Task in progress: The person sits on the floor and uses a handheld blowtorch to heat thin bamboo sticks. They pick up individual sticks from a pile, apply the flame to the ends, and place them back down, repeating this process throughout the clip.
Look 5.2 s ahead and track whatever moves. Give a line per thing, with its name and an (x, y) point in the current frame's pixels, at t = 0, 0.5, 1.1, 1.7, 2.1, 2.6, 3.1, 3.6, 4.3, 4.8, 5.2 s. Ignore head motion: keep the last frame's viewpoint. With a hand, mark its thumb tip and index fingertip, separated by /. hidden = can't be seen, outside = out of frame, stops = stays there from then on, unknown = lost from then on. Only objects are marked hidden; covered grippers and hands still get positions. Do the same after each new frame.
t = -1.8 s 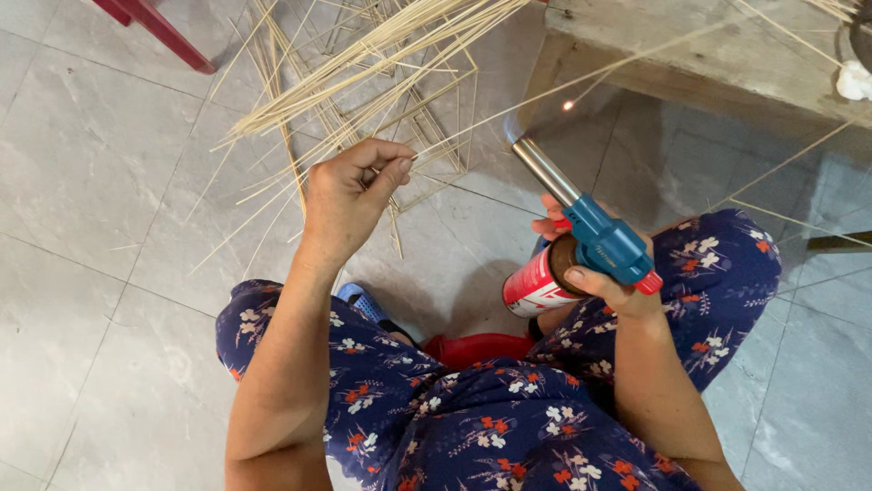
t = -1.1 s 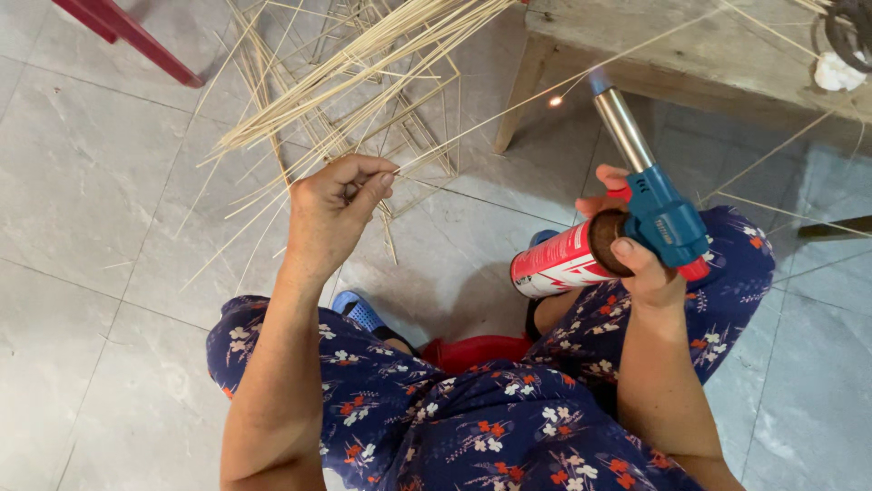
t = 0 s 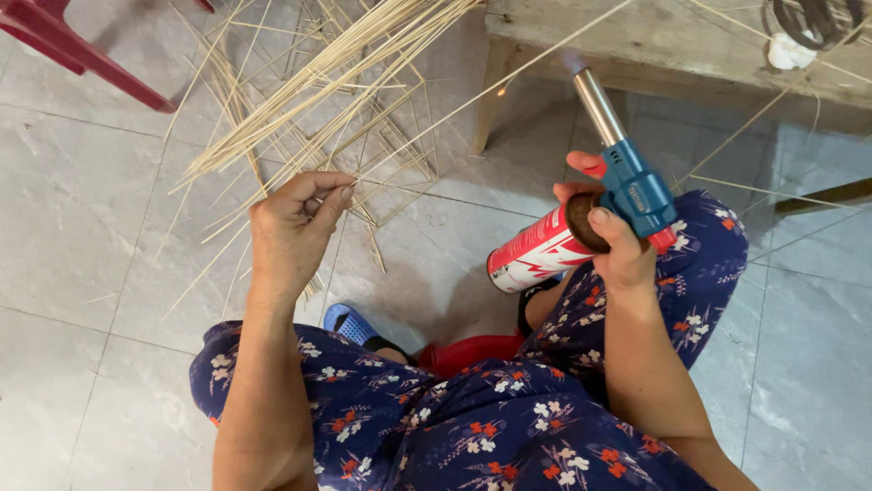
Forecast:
blue blowtorch with red gas canister: (606, 215) (649, 198) (608, 220) (584, 232) (522, 262) (522, 260) (544, 247) (601, 216) (639, 207) (630, 211) (561, 241)
thin straight bamboo stick: (501, 83) (511, 94) (505, 94) (506, 95) (499, 94) (484, 93) (487, 94) (493, 95) (506, 100) (506, 107) (451, 90)
left hand: (347, 192)/(344, 178) (348, 196)/(347, 183) (344, 194)/(343, 184) (348, 193)/(347, 180) (356, 186)/(354, 177) (357, 187)/(357, 180) (356, 189)/(357, 182) (358, 192)/(358, 185) (362, 196)/(361, 186) (361, 195)/(361, 188) (376, 180)/(378, 177)
right hand: (597, 216)/(597, 159) (646, 189)/(653, 143) (598, 220)/(595, 166) (575, 236)/(568, 182) (513, 278)/(496, 230) (516, 279)/(498, 227) (533, 261)/(520, 208) (591, 218)/(589, 162) (633, 202)/(644, 153) (624, 208)/(629, 156) (552, 251)/(539, 196)

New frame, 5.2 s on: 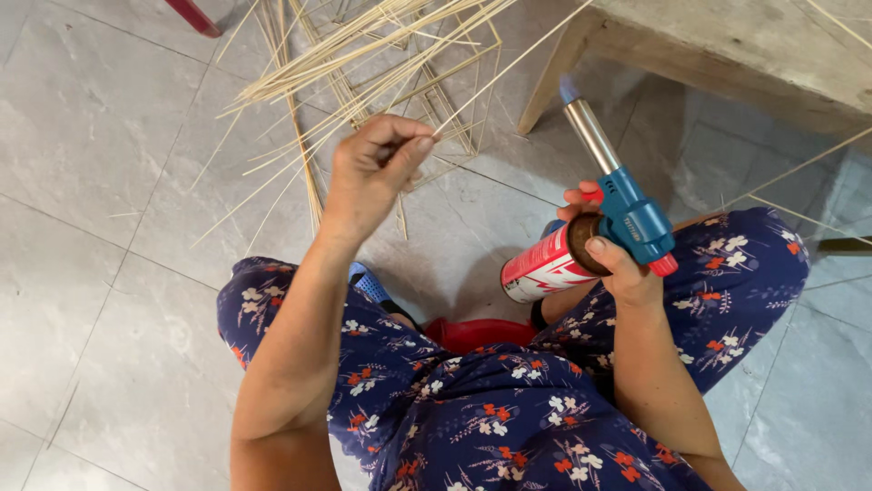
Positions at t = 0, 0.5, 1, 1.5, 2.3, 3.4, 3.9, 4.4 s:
blue blowtorch with red gas canister: (606, 235) (606, 232) (609, 225) (622, 223) (571, 251) (578, 251) (606, 239) (601, 241)
thin straight bamboo stick: (525, 56) (398, 146) (425, 167) (523, 202) (489, 97) (510, 103) stops
left hand: (427, 141)/(430, 139) (502, 167)/(492, 155) (535, 234)/(537, 228) (479, 221)/(491, 197) (417, 154)/(420, 141) (423, 162)/(424, 152) (425, 164)/(428, 158) (424, 165)/(428, 158)
right hand: (596, 243)/(590, 186) (601, 236)/(598, 178) (596, 229)/(606, 176) (612, 219)/(621, 170) (556, 269)/(552, 212) (566, 271)/(557, 214) (592, 246)/(595, 189) (587, 250)/(587, 193)

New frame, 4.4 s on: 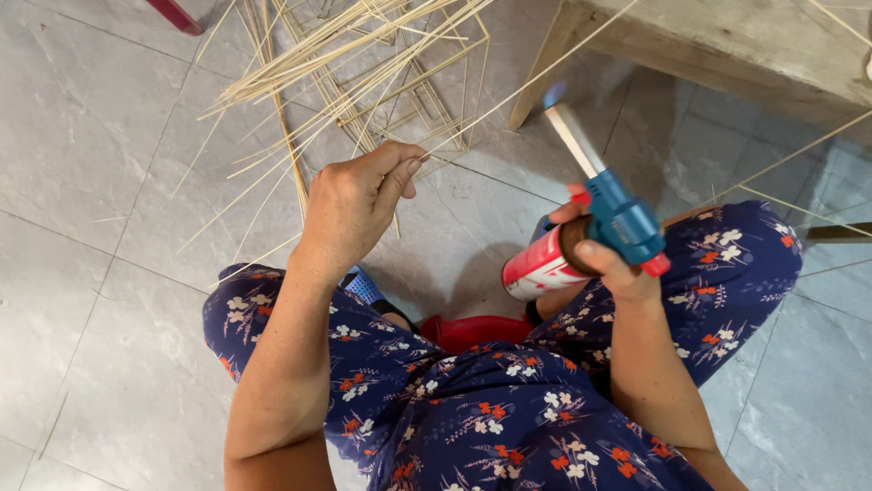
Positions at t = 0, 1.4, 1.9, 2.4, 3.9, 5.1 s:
blue blowtorch with red gas canister: (597, 237) (608, 231) (607, 223) (612, 222) (606, 222) (602, 221)
right hand: (582, 247)/(582, 189) (598, 235)/(599, 178) (594, 229)/(597, 173) (602, 225)/(607, 169) (595, 224)/(599, 171) (592, 224)/(596, 172)

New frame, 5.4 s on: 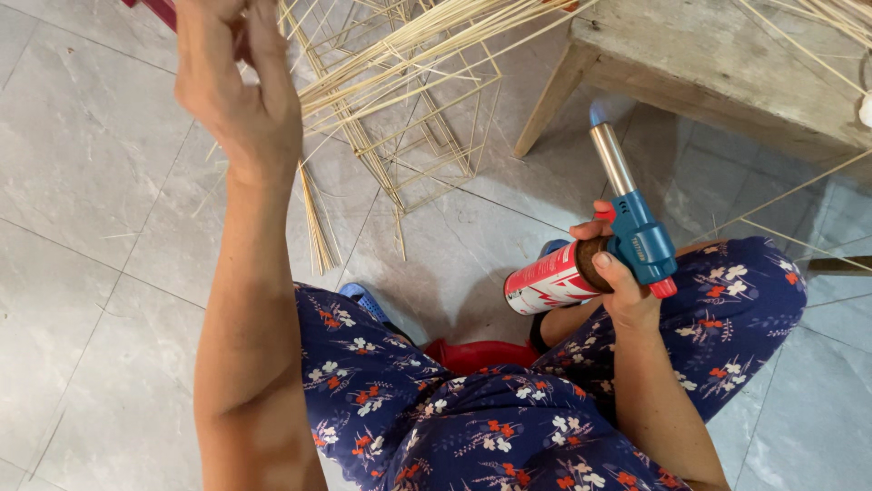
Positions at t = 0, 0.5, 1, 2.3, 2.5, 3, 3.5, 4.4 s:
blue blowtorch with red gas canister: (610, 256) (618, 251) (616, 259) (587, 280) (573, 284) (596, 269) (620, 250) (632, 238)
thin curved bamboo stick: hidden (446, 10) (411, 49) (462, 141) (461, 144) (470, 147) (473, 151) (480, 152)
left hand: outside (327, 39)/(339, 29) (368, 92)/(372, 75) (412, 170)/(416, 160) (416, 170)/(420, 160) (415, 175)/(421, 163) (398, 189)/(405, 178) (370, 213)/(375, 200)
right hand: (601, 257)/(605, 208) (607, 254)/(611, 202) (605, 264)/(605, 209) (573, 298)/(563, 238) (562, 303)/(548, 244) (581, 282)/(576, 223) (610, 258)/(607, 199) (622, 242)/(619, 186)

